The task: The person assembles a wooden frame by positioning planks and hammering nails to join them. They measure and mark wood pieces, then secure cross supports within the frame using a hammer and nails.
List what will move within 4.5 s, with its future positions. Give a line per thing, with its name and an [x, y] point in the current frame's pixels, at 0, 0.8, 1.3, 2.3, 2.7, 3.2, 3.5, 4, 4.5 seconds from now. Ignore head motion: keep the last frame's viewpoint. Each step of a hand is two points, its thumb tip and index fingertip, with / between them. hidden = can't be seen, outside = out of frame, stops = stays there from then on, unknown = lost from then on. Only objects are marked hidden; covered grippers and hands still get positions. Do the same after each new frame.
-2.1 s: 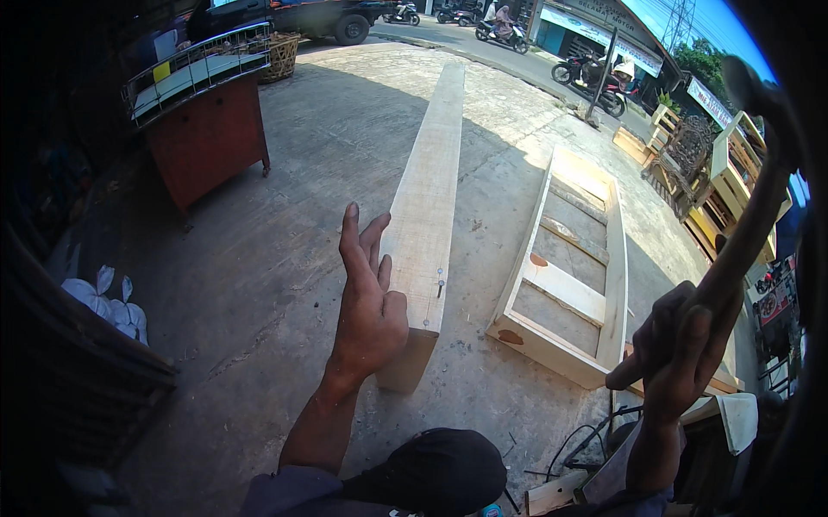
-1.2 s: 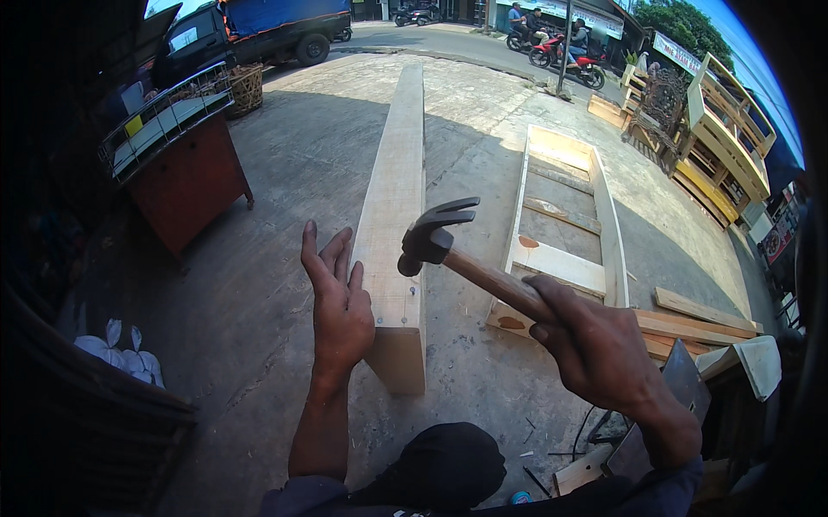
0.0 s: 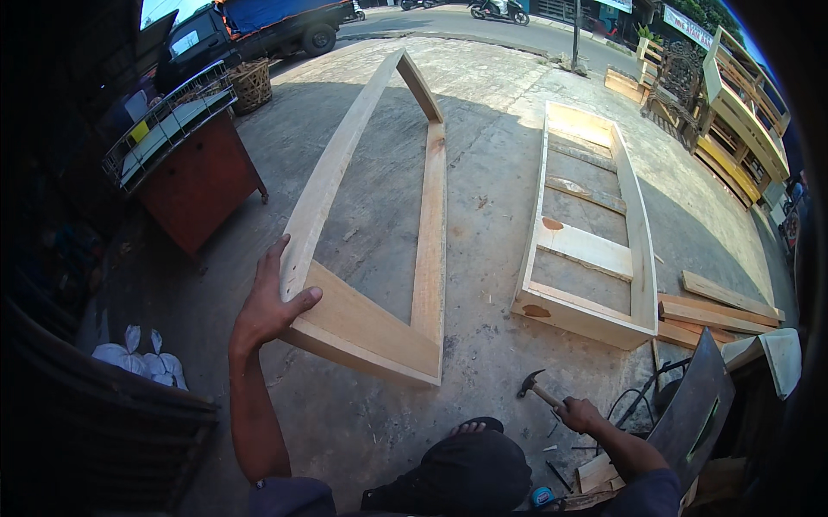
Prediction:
claw hammer with wooden handle: [552, 401] [601, 407] [601, 407] [587, 421] [550, 431] [544, 439] [536, 430] [552, 432] [567, 443]
long wooden frame with one end board: [373, 220] [434, 279] [433, 293] [483, 317] [483, 317] [483, 317] [483, 317] [472, 306] [475, 304]
small steel nail: hidden [551, 416] [536, 421] [555, 381] [544, 379] [544, 379] [547, 378] [555, 373] [555, 373]
left hand: [319, 295]/[283, 241] [418, 347]/[404, 332] [440, 347]/[416, 362] [549, 381]/[550, 376] [538, 376]/[540, 374] [538, 374]/[540, 374] [541, 374]/[551, 368] [482, 398]/[502, 349] [487, 399]/[508, 350]
right hand: [554, 407]/[565, 406] [563, 424]/[566, 416] [532, 422]/[535, 422] [566, 430]/[582, 427] [534, 426]/[529, 430] [532, 432]/[519, 429] [527, 430]/[514, 430] [549, 434]/[536, 432] [553, 437]/[540, 435]

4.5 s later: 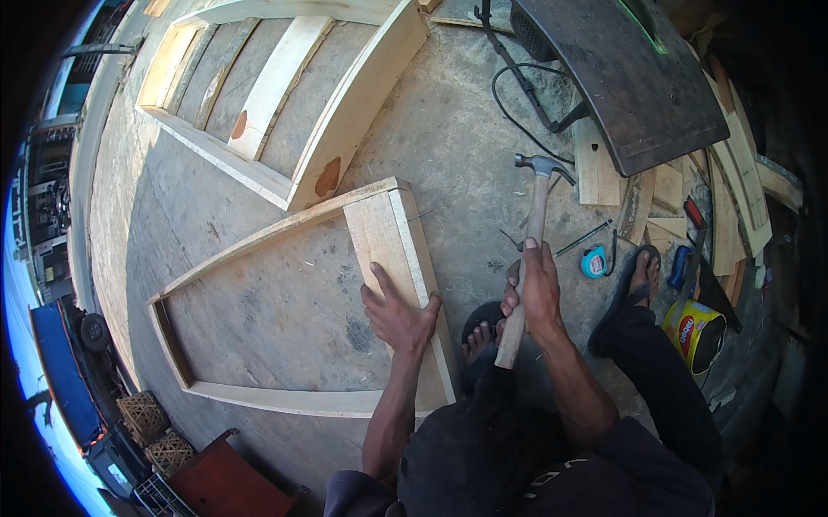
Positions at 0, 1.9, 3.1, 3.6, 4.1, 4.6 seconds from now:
claw hammer with wooden handle: [533, 239] [448, 288] [556, 190] [538, 209] [538, 209] [532, 212]
small steel nail: [508, 238] [508, 238] [508, 238] [511, 237] [454, 308] [448, 282]
left hand: [433, 300]/[371, 266] [425, 299]/[365, 269] [398, 322]/[379, 318] [415, 305]/[403, 307] [445, 310]/[431, 282] [439, 279]/[436, 271]
right hand: [513, 251]/[504, 261] [493, 250]/[481, 261] [541, 230]/[552, 205] [515, 245]/[518, 242] [462, 309]/[456, 286] [530, 243]/[543, 221]

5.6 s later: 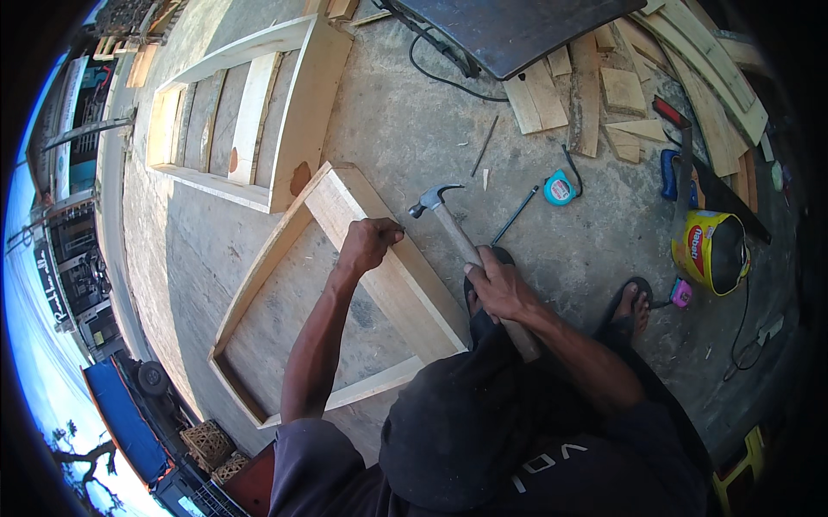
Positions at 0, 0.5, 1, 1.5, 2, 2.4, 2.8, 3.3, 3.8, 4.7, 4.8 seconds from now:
claw hammer with wooden handle: [468, 256] [487, 244] [490, 238] [519, 217] [466, 273] [475, 264] [531, 220] [481, 249] [416, 215] [373, 232] [372, 239]
left hand: [398, 235]/[398, 231] [401, 239]/[399, 235] [369, 286]/[394, 292] [374, 280]/[399, 282] [374, 279]/[400, 279] [374, 283]/[398, 281] [374, 282]/[400, 280] [375, 281]/[400, 277] [379, 290]/[405, 277] [390, 294]/[413, 278] [390, 293]/[412, 279]
right hand: [468, 270]/[477, 262] [470, 261]/[475, 263] [493, 239]/[493, 248] [501, 224]/[499, 234] [473, 269]/[481, 276] [480, 261]/[487, 263] [507, 230]/[503, 240] [479, 248]/[480, 259] [389, 245]/[377, 233] [340, 272]/[334, 263] [342, 273]/[338, 264]

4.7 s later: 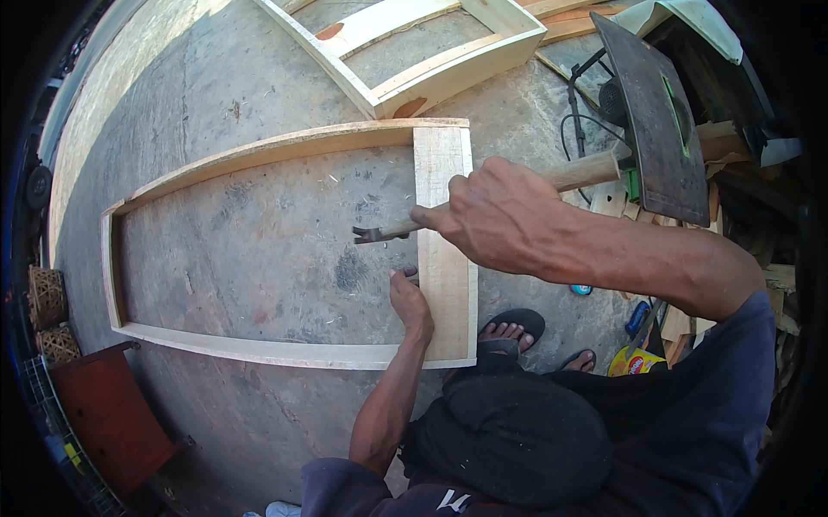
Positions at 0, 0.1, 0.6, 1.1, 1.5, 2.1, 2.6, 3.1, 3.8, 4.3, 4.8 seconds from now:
claw hammer with wooden handle: [453, 211] [445, 216] [511, 207] [517, 253] [508, 225] [521, 274] [515, 284] [529, 297] [593, 294] stops
long wooden frame with one end board: [295, 252] [294, 251] [295, 250] [322, 240] [322, 242] [328, 237] [348, 232] [350, 244] [370, 238] [364, 241] [364, 241]
left hand: [391, 272]/[416, 271] [391, 271]/[416, 271] [403, 266]/[414, 268] [426, 261]/[408, 265] [422, 261]/[402, 270] [419, 265]/[400, 275] [417, 264]/[396, 278] [413, 258]/[388, 273] [377, 243]/[369, 252] [410, 242]/[391, 231] [565, 291]/[567, 287]
right hand: [460, 229]/[445, 214] [464, 231]/[448, 218] [525, 219]/[515, 209] [531, 247]/[541, 252] [521, 220]/[527, 224] [527, 269]/[528, 267] [527, 275]/[526, 274] [552, 291]/[546, 296] [615, 376]/[616, 375] [630, 386]/[631, 387] [572, 295]/[555, 305]

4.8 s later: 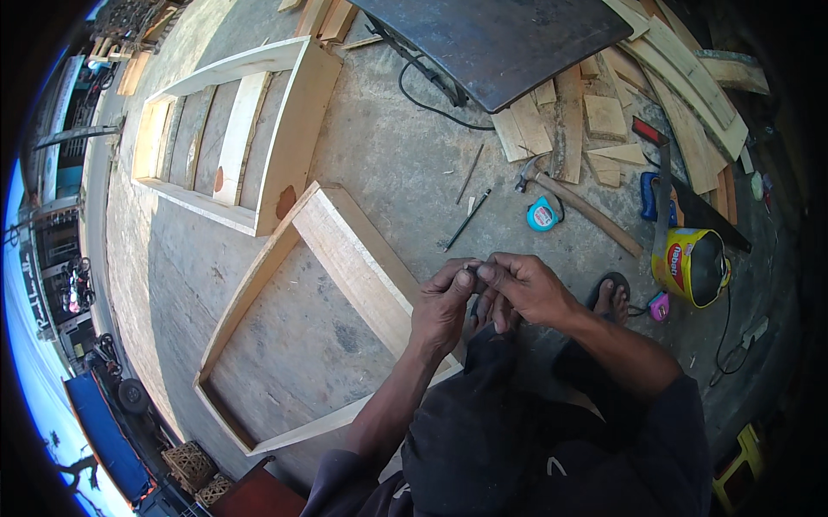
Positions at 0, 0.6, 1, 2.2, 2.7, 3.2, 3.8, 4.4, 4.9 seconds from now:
claw hammer with wooden handle: [580, 207] [566, 204] [462, 251] [444, 281] [511, 230] [450, 286] [514, 234] [519, 218] [454, 297]
small steel nail: [474, 270] [384, 241] [386, 245] [385, 252] [385, 252] [385, 252] hidden hidden hidden
left hand: [466, 277]/[479, 265] [383, 244]/[380, 239] [382, 247]/[380, 241] [365, 309]/[381, 303] stops
right hand: [482, 273]/[479, 289] [563, 216]/[574, 196] [456, 252]/[461, 231] [456, 256]/[455, 243] [484, 243]/[482, 236] [470, 254]/[473, 244] [475, 239]/[478, 230] [481, 233]/[480, 227] [450, 278]/[460, 272]

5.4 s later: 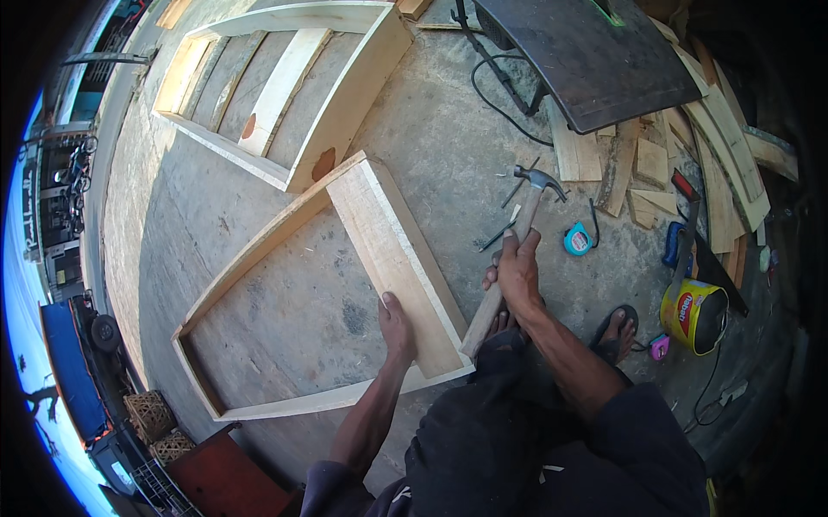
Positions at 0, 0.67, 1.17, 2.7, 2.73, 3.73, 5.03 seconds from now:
claw hammer with wooden handle: [515, 246] [522, 226] [522, 226] [522, 226] [522, 226] [520, 211] [613, 256]
long wooden frame with one end board: [317, 300] [440, 314] [502, 274] [558, 279] stops
left hand: [385, 294]/[398, 290] [384, 278]/[401, 278] [441, 226]/[456, 224] [451, 228]/[431, 224] [451, 229]/[425, 220] [543, 215]/[533, 207] [538, 229]/[529, 223]
right hand: [482, 257]/[483, 257] [697, 294]/[694, 294] [667, 314]/[667, 311] [705, 330]/[704, 331] [713, 332]/[712, 333] [547, 245]/[554, 226] [616, 282]/[620, 261]

